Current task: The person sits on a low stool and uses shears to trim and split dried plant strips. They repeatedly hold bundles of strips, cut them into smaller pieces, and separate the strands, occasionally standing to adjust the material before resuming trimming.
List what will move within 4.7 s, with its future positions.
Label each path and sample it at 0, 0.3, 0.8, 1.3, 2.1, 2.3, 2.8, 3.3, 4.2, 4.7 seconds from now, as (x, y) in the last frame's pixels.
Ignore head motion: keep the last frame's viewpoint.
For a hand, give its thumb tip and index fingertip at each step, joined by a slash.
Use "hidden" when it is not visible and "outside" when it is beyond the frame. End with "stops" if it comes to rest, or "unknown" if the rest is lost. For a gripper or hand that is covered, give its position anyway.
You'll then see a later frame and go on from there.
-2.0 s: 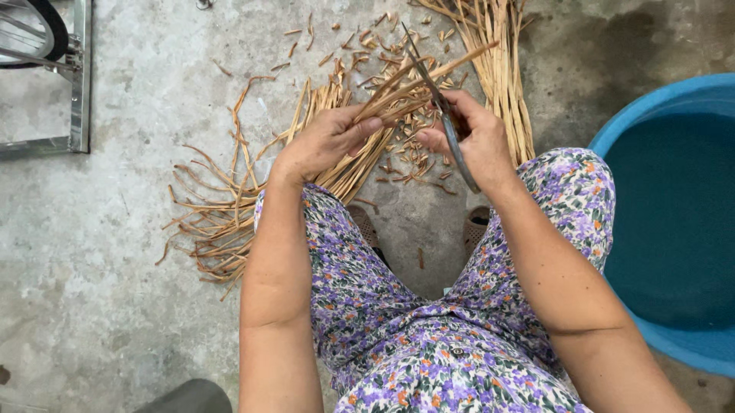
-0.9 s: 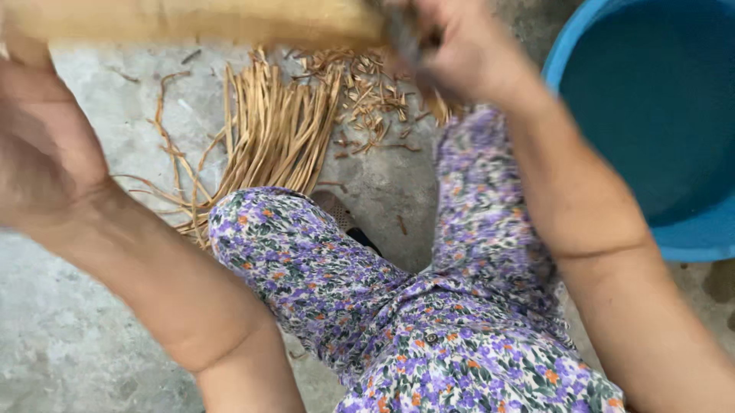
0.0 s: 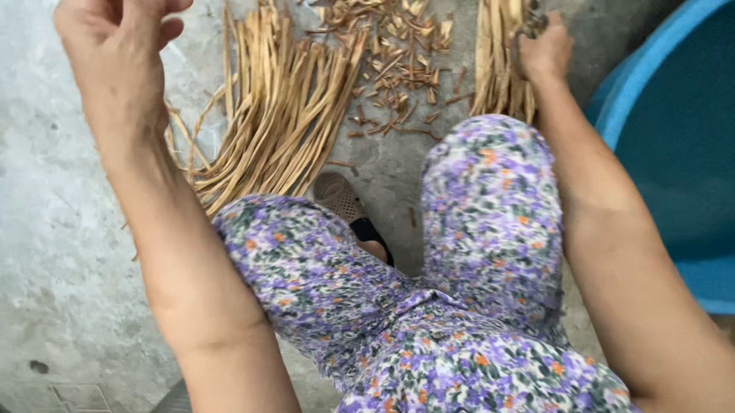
metal shears: (533, 19) (584, 33) (664, 35) (651, 16) outside (393, 29) (399, 46) outside (458, 12) (395, 68)
bundle of wide dried plant strips: hidden hidden hidden (280, 113) (394, 60) (370, 75) (361, 81) (367, 109) (368, 107) (328, 100)
left hand: outside (321, 96)/(320, 92) (342, 129)/(331, 115) (299, 102)/(299, 95) (394, 101)/(402, 61) (370, 56)/(381, 12) (357, 42)/(366, 24) (392, 93)/(389, 53) (387, 77)/(382, 51) (325, 60)/(315, 34)
right hand: (510, 17)/outside (551, 36)/(572, 8) (625, 59)/(653, 30) (600, 47)/outside (386, 65)/outside (366, 90)/(374, 20) (383, 112)/(373, 49) (411, 67)/outside (402, 66)/outside (371, 136)/(390, 41)

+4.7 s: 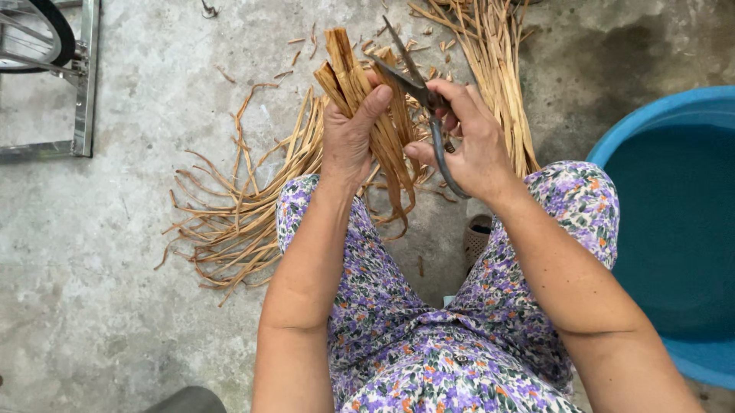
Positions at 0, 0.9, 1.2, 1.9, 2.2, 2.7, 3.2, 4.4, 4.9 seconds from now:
metal shears: (428, 103) (469, 91) (472, 91) (413, 112) (414, 113) (435, 98) (412, 107) (423, 108) (411, 110)
bundle of wide dried plant strips: (377, 124) (393, 136) (390, 133) (374, 125) (374, 125) (383, 130) (388, 129) (373, 124) (373, 124)
left hand: (382, 94)/(378, 80) (418, 120)/(417, 109) (407, 114)/(402, 99) (376, 94)/(373, 85) (382, 93)/(379, 87) (391, 100)/(398, 84) (393, 95)/(403, 68) (379, 94)/(375, 79) (373, 91)/(375, 93)
right hand: (404, 152)/(427, 86) (427, 110)/(451, 74) (424, 113)/(448, 77) (384, 154)/(415, 99) (388, 146)/(410, 101) (405, 121)/(415, 97) (393, 128)/(413, 100) (395, 142)/(419, 98) (387, 146)/(413, 97)

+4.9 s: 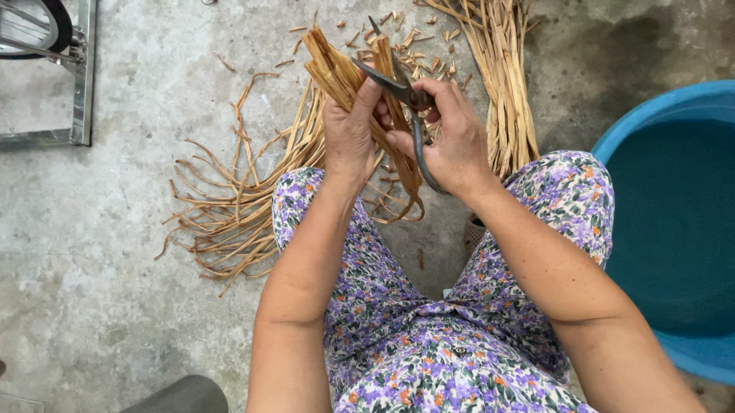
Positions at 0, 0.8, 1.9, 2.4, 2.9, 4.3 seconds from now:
metal shears: (413, 101) (414, 102) (449, 87) (474, 69) (483, 69) (414, 103)
bundle of wide dried plant strips: (374, 115) (376, 114) (397, 133) (397, 135) (392, 135) (372, 121)
left hand: (375, 81)/(378, 83) (381, 78)/(383, 78) (418, 100)/(420, 91) (413, 107)/(416, 92) (410, 107)/(409, 97) (374, 83)/(376, 79)
right hand: (389, 138)/(416, 88) (386, 135)/(413, 87) (408, 114)/(431, 79) (433, 104)/(450, 64) (431, 97)/(453, 59) (388, 140)/(416, 93)

